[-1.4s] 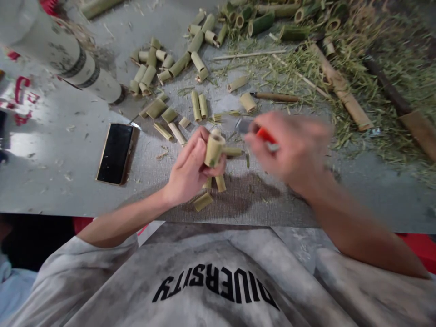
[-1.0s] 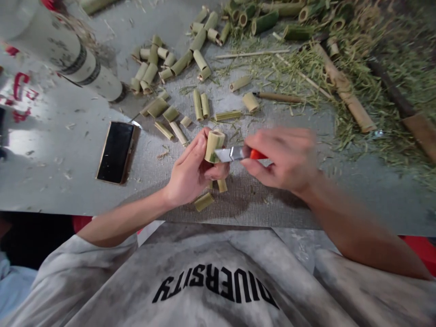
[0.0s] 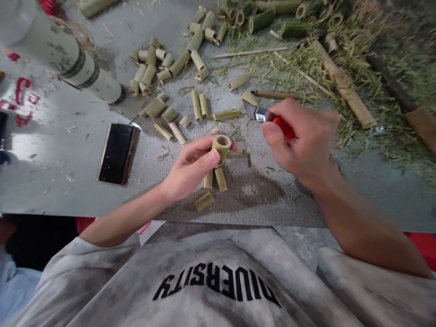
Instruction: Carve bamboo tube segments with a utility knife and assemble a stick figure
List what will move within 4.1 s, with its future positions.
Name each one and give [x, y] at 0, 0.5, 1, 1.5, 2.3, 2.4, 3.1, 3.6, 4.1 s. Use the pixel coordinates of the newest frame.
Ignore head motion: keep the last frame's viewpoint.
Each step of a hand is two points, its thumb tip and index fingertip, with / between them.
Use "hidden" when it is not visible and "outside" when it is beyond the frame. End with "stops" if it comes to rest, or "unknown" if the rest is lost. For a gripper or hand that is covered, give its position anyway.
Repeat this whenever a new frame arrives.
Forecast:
orange utility knife: [283, 125] [278, 129] [269, 137] [251, 150] [246, 154] [246, 154] [245, 153] [243, 153] [248, 145]
whittled pale bamboo segment: [220, 149] [222, 154] [215, 144] [208, 141] [213, 144] [213, 144] [213, 143] [212, 143] [206, 147]
left hand: [217, 149]/[228, 154] [234, 159]/[213, 151] [226, 147]/[219, 135] [231, 163]/[218, 131] [233, 158]/[227, 140] [233, 158]/[226, 142] [232, 157]/[224, 142] [235, 155]/[218, 148] [227, 145]/[210, 154]
right hand: [262, 122]/[259, 126] [258, 126]/[258, 132] [249, 138]/[252, 140] [234, 155]/[243, 154] [237, 154]/[238, 154] [236, 154]/[238, 153] [233, 154]/[237, 152] [232, 154]/[237, 151] [235, 148]/[236, 139]

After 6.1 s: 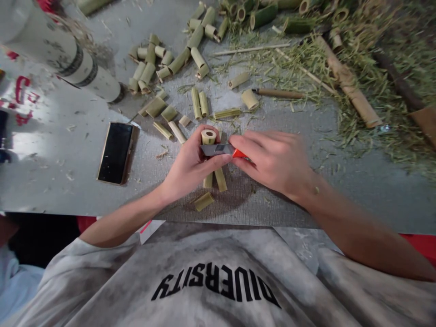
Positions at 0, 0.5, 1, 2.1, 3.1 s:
orange utility knife: [240, 153] [260, 135] [273, 110] [275, 113] [373, 25]
whittled pale bamboo segment: [208, 140] [203, 145] [197, 128] [202, 134] [209, 138]
left hand: [238, 160]/[216, 145] [225, 147]/[208, 156] [215, 141]/[211, 125] [229, 151]/[216, 133] [225, 143]/[207, 147]
right hand: [230, 152]/[231, 147] [241, 135]/[247, 124] [250, 115]/[254, 108] [251, 120]/[251, 108] [330, 29]/[324, 39]

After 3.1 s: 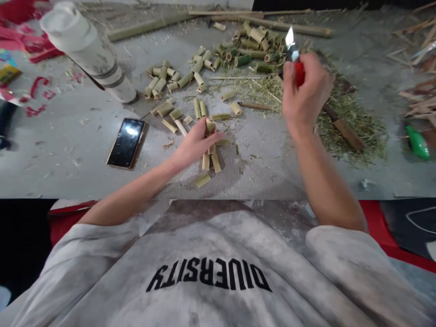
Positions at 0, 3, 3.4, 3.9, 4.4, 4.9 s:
orange utility knife: [299, 71] [272, 117] stops
whittled pale bamboo segment: [210, 128] [153, 161] [188, 165] [205, 175] stops
short yellow-green bamboo segment: [202, 180] [202, 180] [202, 180] [215, 183] [224, 179] [223, 178]
left hand: [221, 133]/[208, 135] [157, 163]/[155, 155] [188, 166]/[181, 149] [210, 180]/[199, 175] [203, 183]/[203, 176] [208, 182]/[203, 174]
right hand: [276, 69]/[278, 75] [202, 145]/[213, 142] [258, 46]/[238, 112] [212, 184]/[210, 181] [225, 182]/[227, 183] [221, 182]/[227, 184]

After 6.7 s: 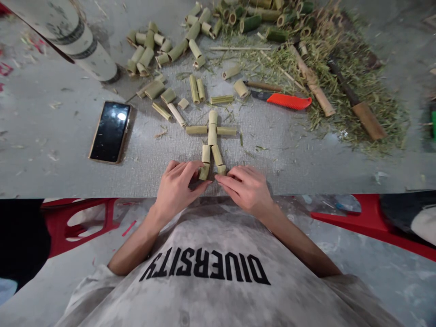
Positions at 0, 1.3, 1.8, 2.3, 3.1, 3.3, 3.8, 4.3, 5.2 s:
slender pale bamboo segment: [212, 134] [212, 134] [212, 134] [212, 134] [212, 134] [212, 134] [212, 134] [214, 132] [214, 126]
left hand: [208, 177]/[203, 169] [159, 96]/[166, 113] [200, 131]/[209, 130] [205, 145]/[214, 141] [206, 146]/[214, 142] [208, 149]/[216, 139] [206, 138]/[219, 139] [202, 137]/[220, 139] [209, 138]/[217, 137]
right hand: [222, 180]/[216, 179] [248, 115]/[239, 102] [234, 119]/[221, 113] [229, 125]/[226, 130] [223, 142]/[222, 147] [225, 137]/[225, 145] [228, 131]/[226, 137] [228, 129]/[226, 138] [230, 128]/[226, 136]

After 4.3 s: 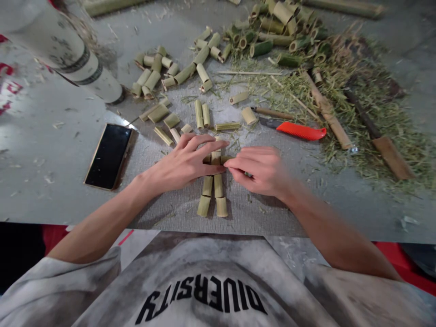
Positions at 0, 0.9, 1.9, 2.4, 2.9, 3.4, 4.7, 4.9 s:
slender pale bamboo segment: [216, 160] [216, 156] [201, 139] [187, 129] stops
wide pale bamboo segment: [249, 116] [249, 116] [249, 116] [251, 117] [254, 128] [258, 131] [232, 151] [227, 159]
stubby greenish bamboo segment: [172, 121] [172, 121] [172, 123] [172, 124] [172, 123] [172, 121] [210, 165] [215, 174]
left hand: [203, 164]/[222, 168] [211, 166]/[219, 166] [188, 149]/[203, 154] [163, 132]/[185, 139] [176, 134]/[185, 132] [162, 124]/[169, 117] [210, 167]/[213, 150] [214, 178]/[216, 155]
right hand: [231, 164]/[228, 172] [234, 163]/[229, 171] [254, 133]/[249, 127] [249, 135]/[245, 127] [249, 139]/[255, 132] [253, 143]/[252, 127] [235, 156]/[234, 150] [229, 161]/[233, 157]

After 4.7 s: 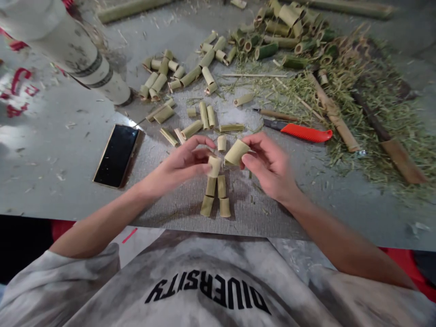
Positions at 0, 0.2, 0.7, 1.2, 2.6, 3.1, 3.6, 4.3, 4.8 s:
wide pale bamboo segment: [236, 153] [231, 160] [233, 158] [233, 157] [238, 169] [233, 170] [231, 174] [226, 167] [222, 165]
stubby greenish bamboo segment: [214, 166] [219, 175] [217, 168] [215, 161] [219, 158] stops
left hand: [214, 168]/[217, 151] [218, 179]/[220, 156] [216, 173]/[215, 154] [208, 158]/[218, 160] [211, 159]/[222, 161] [214, 162]/[224, 160] [215, 159]/[225, 159] [217, 156]/[223, 154] [212, 154]/[222, 154]
right hand: [239, 157]/[238, 152] [233, 162]/[237, 158] [235, 161]/[242, 159] [238, 158]/[232, 153] [231, 169]/[237, 167] [222, 180]/[235, 172] [220, 183]/[227, 178] [219, 181]/[222, 179] [215, 179]/[217, 176]

